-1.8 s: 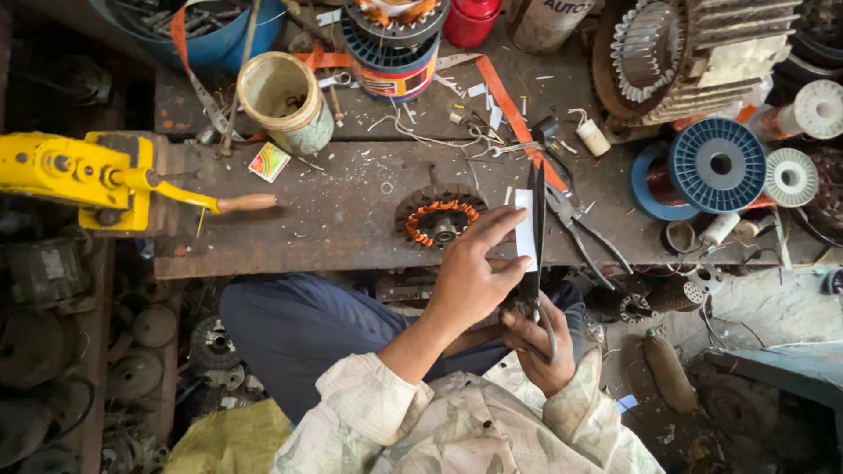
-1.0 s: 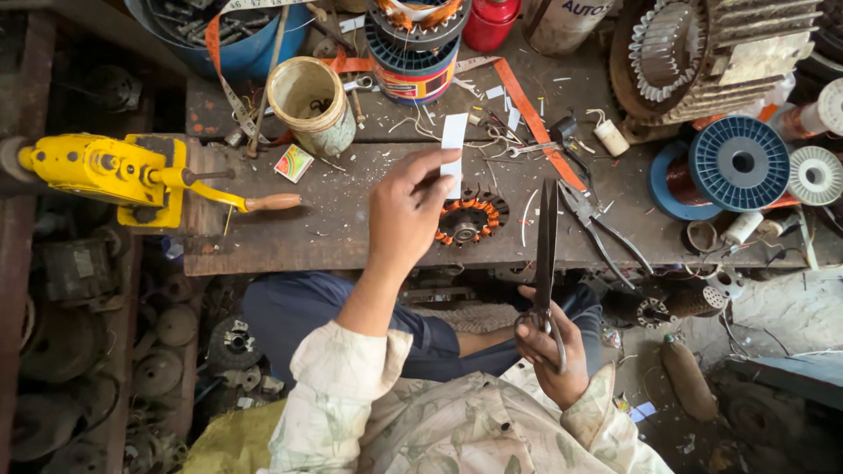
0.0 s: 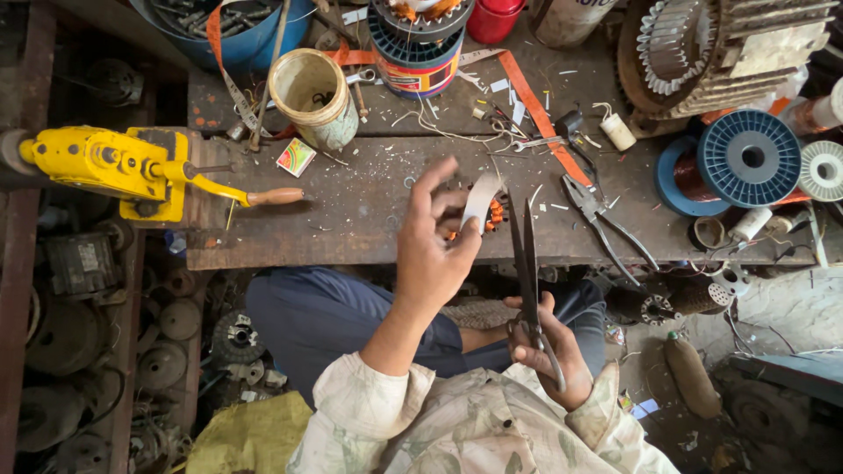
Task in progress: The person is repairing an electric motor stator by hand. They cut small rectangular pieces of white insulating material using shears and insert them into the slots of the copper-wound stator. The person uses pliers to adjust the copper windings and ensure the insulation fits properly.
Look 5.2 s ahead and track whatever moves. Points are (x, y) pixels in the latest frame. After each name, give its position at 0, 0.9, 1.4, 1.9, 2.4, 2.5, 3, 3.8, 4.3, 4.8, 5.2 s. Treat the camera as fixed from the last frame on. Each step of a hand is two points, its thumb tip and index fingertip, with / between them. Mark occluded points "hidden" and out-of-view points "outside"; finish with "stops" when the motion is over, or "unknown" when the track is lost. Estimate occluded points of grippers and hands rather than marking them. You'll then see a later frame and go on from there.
large metal shears: (529, 292) (405, 276) (403, 274) (406, 274) (408, 273) (408, 274) (418, 285) (426, 284) (575, 200) (581, 183) (585, 192)
white insulation strip: (479, 204) (383, 210) (385, 211) (389, 213) (387, 214) stops
small white insulation piece: hidden hidden hidden hidden hidden hidden (378, 233) (389, 238) (399, 273) (455, 280) (489, 301)
left hand: (474, 225)/(452, 170) (359, 229)/(357, 222) (361, 230)/(361, 224) (365, 230)/(364, 225) (364, 231)/(362, 226) (364, 231)/(362, 226) (375, 237)/(370, 224) (385, 239)/(382, 233) (399, 273)/(406, 258) (446, 285)/(439, 278) (482, 306)/(479, 297)
right hand: (515, 353)/(505, 303) (422, 326)/(408, 291) (420, 323)/(406, 290) (421, 323)/(409, 291) (424, 320)/(414, 292) (425, 320)/(414, 291) (435, 344)/(418, 302) (436, 339)/(425, 302) (573, 253)/(609, 219) (602, 224)/(612, 208) (503, 307)/(499, 296)

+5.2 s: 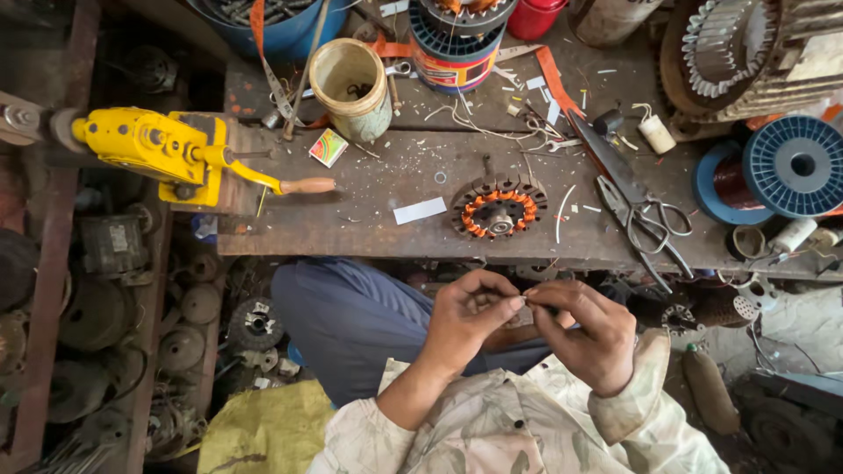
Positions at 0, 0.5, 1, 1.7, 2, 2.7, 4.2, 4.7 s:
small white insulation piece: (523, 299) (518, 306) (533, 310) (511, 312) (515, 312) (554, 275) (526, 192) (538, 182)
copper-wound stator with shaft: (499, 211) (499, 211) (499, 211) (499, 211) (499, 211) (499, 211) (511, 194) (523, 185)
left hand: (514, 304)/(511, 294) (510, 304)/(508, 300) (512, 303)/(507, 286) (503, 305)/(503, 301) (502, 308)/(497, 303) (531, 242)/(498, 193) (521, 216)/(516, 198) (526, 204)/(532, 189)
right hand: (538, 306)/(535, 294) (526, 315)/(531, 302) (537, 315)/(543, 305) (520, 325)/(523, 309) (523, 319)/(525, 310) (559, 282)/(558, 272) (533, 205)/(535, 192) (550, 194)/(550, 182)

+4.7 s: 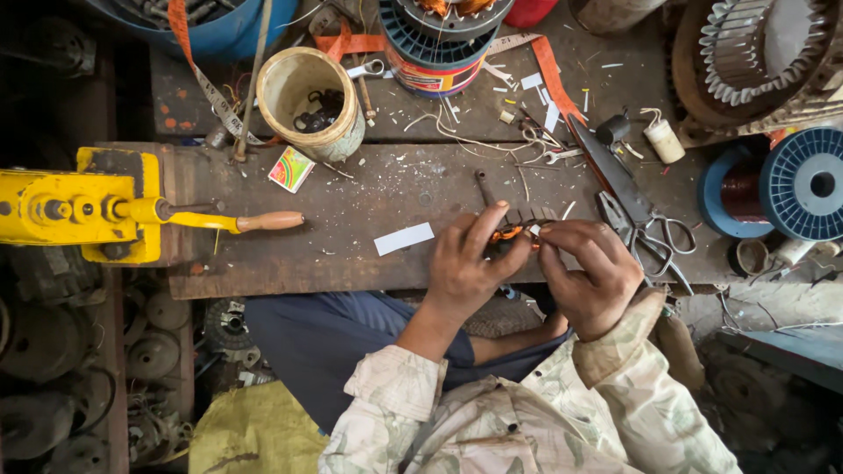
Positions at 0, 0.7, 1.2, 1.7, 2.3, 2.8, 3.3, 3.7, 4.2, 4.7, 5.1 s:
small white insulation piece: (535, 230) (540, 226) (540, 225) (542, 226) (542, 228) (532, 232) (522, 236) (513, 239) (502, 238) stops
copper-wound stator with shaft: (516, 232) (523, 230) (523, 229) (525, 231) (523, 231) (522, 228) (529, 235) (505, 254) (494, 249) (495, 242) (501, 250)
left hand: (518, 245)/(527, 235) (514, 241)/(537, 233) (520, 240)/(535, 232) (520, 240)/(533, 233) (524, 240)/(532, 234) (526, 244)/(535, 239) (520, 243)/(536, 235) (521, 277)/(483, 243) (506, 250)/(482, 207) (498, 237)/(483, 209) (500, 244)/(483, 211)
right hand: (547, 243)/(549, 234) (554, 238)/(555, 229) (549, 236)/(553, 227) (553, 240)/(551, 237) (556, 238)/(552, 225) (540, 238)/(547, 229) (563, 240)/(549, 226) (546, 244)/(559, 216) (511, 246)/(521, 212) stops

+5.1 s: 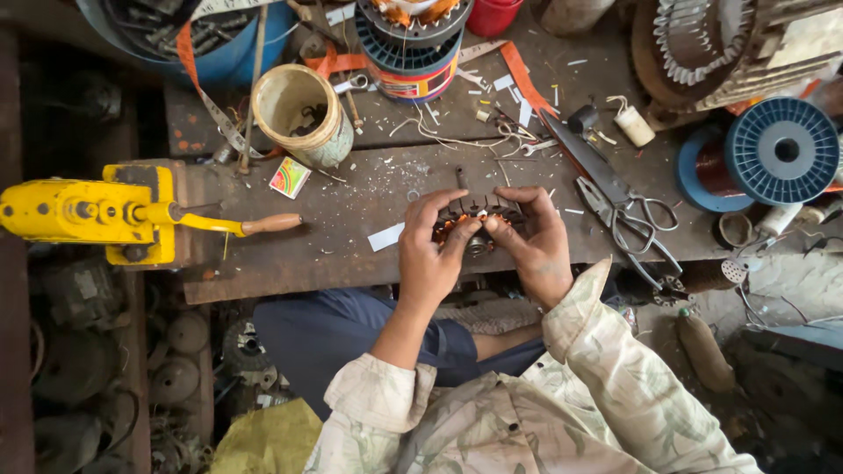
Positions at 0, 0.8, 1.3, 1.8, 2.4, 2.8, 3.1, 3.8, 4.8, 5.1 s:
small white insulation piece: (482, 215) hidden hidden (476, 250) hidden hidden hidden hidden hidden hidden
copper-wound stator with shaft: (477, 224) (485, 277) (483, 278) (480, 241) (476, 224) (476, 226) (473, 227) (494, 235) (501, 246) (503, 250)
dark metal pliers: (616, 226) (616, 226) (616, 226) (616, 226) (616, 226) (609, 224) (594, 262) (531, 309) (542, 335) (545, 334)
left hand: (479, 221)/(460, 192) (480, 298)/(476, 292) (488, 297)/(476, 289) (488, 264)/(476, 225) (485, 229)/(456, 199) (476, 233)/(461, 196) (475, 228)/(460, 194) (497, 251)/(483, 223) (506, 258)/(492, 239) (508, 264)/(492, 245)
right hand: (490, 223)/(503, 197) (497, 303)/(520, 279) (495, 302)/(517, 277) (490, 250)/(503, 214) (609, 264)/(645, 258) (613, 264)/(633, 256) (609, 295)/(606, 295) (548, 366)/(534, 359) (570, 383)/(544, 378) (552, 381)/(540, 385)

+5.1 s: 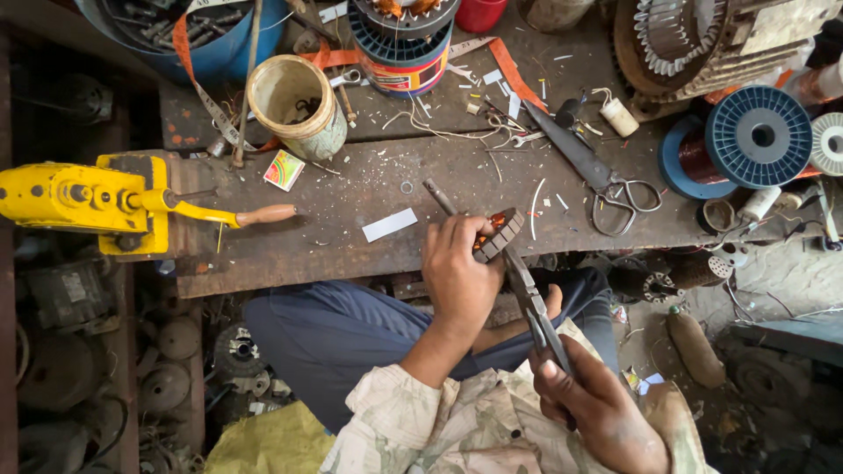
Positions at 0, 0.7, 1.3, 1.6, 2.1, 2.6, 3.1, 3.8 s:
large metal shears: (595, 174) (595, 174) (595, 174) (595, 174) (595, 174) (595, 174) (594, 168) (613, 293)
white insulation strip: (390, 225) (390, 225) (390, 225) (390, 225) (390, 225) (390, 225) (389, 230) (427, 251)
small white insulation piece: hidden (528, 227) (510, 191) (510, 191) (510, 191) (514, 192) (535, 199) (535, 199)
copper-wound stator with shaft: (495, 234) (470, 211) (468, 214) (465, 216) (452, 223) stops
dark metal pliers: (536, 313) (563, 303) (569, 234) (562, 211) (548, 176) (557, 208) stops
left hand: (501, 249)/(484, 229) (470, 220)/(450, 199) (467, 220)/(445, 194) (465, 220)/(430, 185) (429, 273)/(394, 248) (380, 249)/(356, 233) (377, 234)/(368, 234) (439, 273)/(419, 238)
right hand: (545, 363)/(533, 368) (553, 363)/(554, 349) (560, 292)/(579, 243) (570, 261)/(569, 218) (538, 225)/(552, 192) (516, 198)/(521, 184) (610, 213)/(621, 192) (654, 317)/(592, 293)

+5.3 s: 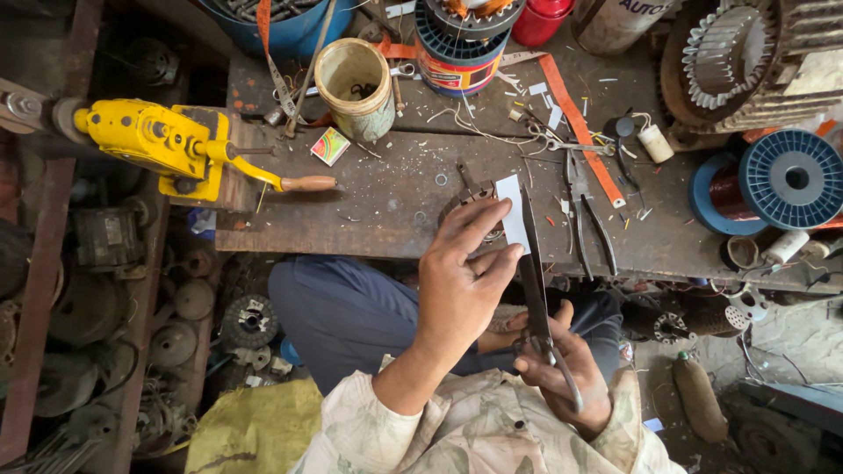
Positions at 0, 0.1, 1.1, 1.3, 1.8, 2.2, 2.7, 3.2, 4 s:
large metal shears: (537, 309) (535, 309) (555, 290) (567, 291) (586, 329) (562, 372) (535, 364) (505, 369) (569, 353)
white insulation strip: (512, 215) (512, 216) (541, 246) (544, 246) (510, 326) (491, 348) (456, 363) (426, 387) (557, 345)
left hand: (516, 249)/(508, 204) (516, 249)/(507, 204) (540, 259)/(526, 229) (532, 263)/(516, 230) (499, 321)/(486, 324) (498, 341)/(496, 332) (469, 336)/(469, 311) (444, 340)/(440, 319) (520, 298)/(523, 262)
right hand: (517, 368)/(511, 329) (516, 367)/(511, 331) (535, 349)/(529, 307) (543, 346)/(537, 304) (555, 375)/(553, 342) (530, 409)/(532, 372) (508, 412)/(511, 373) (486, 415)/(489, 372) (530, 398)/(531, 351)

